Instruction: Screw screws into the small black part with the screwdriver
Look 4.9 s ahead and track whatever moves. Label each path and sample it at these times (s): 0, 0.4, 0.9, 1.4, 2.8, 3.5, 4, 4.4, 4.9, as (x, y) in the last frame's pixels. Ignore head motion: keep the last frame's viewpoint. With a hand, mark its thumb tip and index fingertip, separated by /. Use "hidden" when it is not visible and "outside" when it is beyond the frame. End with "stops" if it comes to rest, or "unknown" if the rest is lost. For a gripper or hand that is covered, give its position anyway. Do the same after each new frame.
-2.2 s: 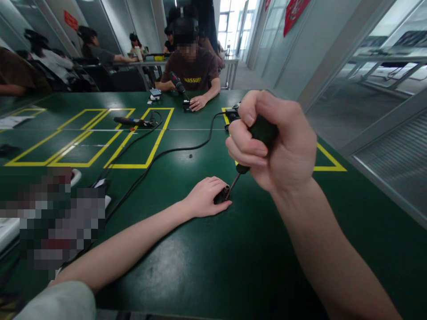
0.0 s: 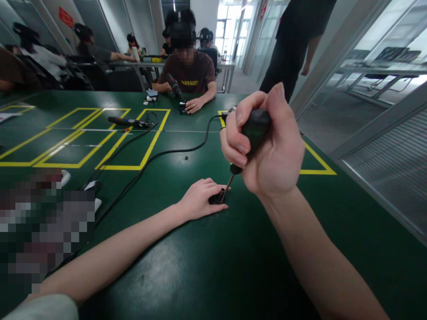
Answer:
screwdriver with dark green handle: (241, 158) (237, 158) (241, 159) (245, 157) (250, 162) (250, 159) (245, 156) (251, 161) (252, 159)
right hand: (304, 46)/(249, 123) (278, 50)/(244, 126) (294, 53)/(252, 122) (271, 67)/(252, 117) (314, 63)/(258, 124) (272, 100)/(273, 111) (275, 94)/(258, 119) (276, 82)/(269, 121) (297, 107)/(255, 126)

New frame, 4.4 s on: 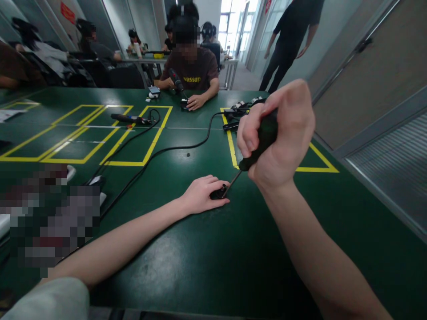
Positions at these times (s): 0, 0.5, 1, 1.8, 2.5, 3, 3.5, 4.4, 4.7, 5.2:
screwdriver with dark green handle: (252, 156) (253, 154) (252, 157) (253, 153) (255, 155) (253, 156) (251, 164) (252, 166) (249, 168) (246, 161)
left hand: (230, 201)/(228, 188) (229, 201)/(229, 187) (229, 201)/(229, 187) (229, 200)/(227, 184) (229, 200)/(226, 184) (230, 201)/(227, 184) (230, 201)/(228, 185) (229, 201)/(234, 173) (228, 201)/(233, 177) (228, 201)/(230, 184)
right hand: (278, 77)/(270, 117) (299, 102)/(257, 122) (270, 124)/(251, 122) (287, 106)/(267, 117) (229, 112)/(230, 114) (264, 107)/(265, 138) (262, 66)/(267, 124) (259, 62)/(269, 135) (249, 88)/(270, 138) (260, 77)/(257, 139)

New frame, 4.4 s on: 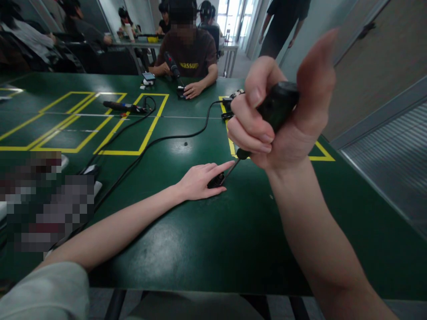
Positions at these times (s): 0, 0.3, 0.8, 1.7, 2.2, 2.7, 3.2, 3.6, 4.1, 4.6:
screwdriver with dark green handle: (250, 143) (248, 143) (245, 138) (247, 136) (247, 139) (243, 137) (242, 136) (243, 138) (245, 137) (249, 135)
left hand: (226, 189)/(231, 162) (225, 189)/(231, 166) (225, 188)/(227, 173) (225, 189)/(230, 171) (225, 188)/(229, 172) (225, 189)/(230, 171) (224, 188)/(231, 170) (224, 188)/(230, 169) (223, 188)/(231, 164) (224, 188)/(230, 173)

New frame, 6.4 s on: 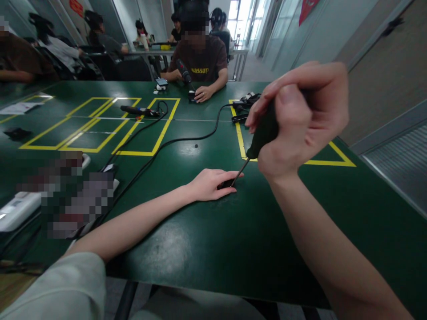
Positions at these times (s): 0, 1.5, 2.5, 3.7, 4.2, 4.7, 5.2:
screwdriver with dark green handle: hidden (266, 142) (259, 135) (253, 137) (258, 139) (260, 143) (261, 144)

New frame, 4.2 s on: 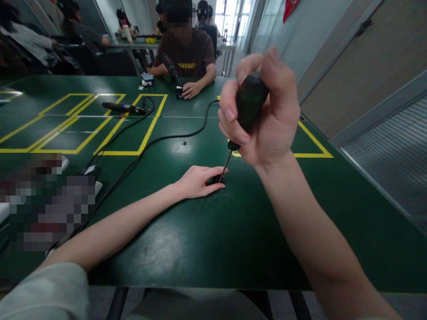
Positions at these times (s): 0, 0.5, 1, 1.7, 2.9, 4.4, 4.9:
screwdriver with dark green handle: (238, 134) (240, 137) (240, 139) (239, 140) (241, 136) (231, 136) (228, 136)

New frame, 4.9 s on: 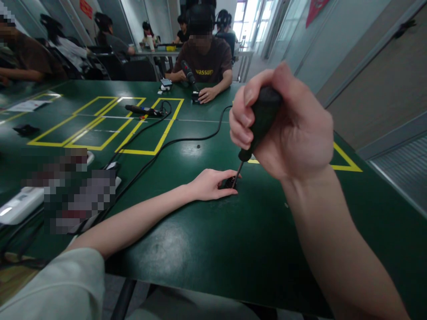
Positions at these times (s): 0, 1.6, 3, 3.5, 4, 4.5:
screwdriver with dark green handle: (251, 142) (260, 150) (261, 147) (261, 150) (269, 151) (241, 175)
right hand: (260, 52)/(254, 113) (243, 110)/(241, 124) (297, 89)/(269, 123) (297, 89)/(275, 130) (258, 94)/(259, 103) (228, 147)/(230, 146)

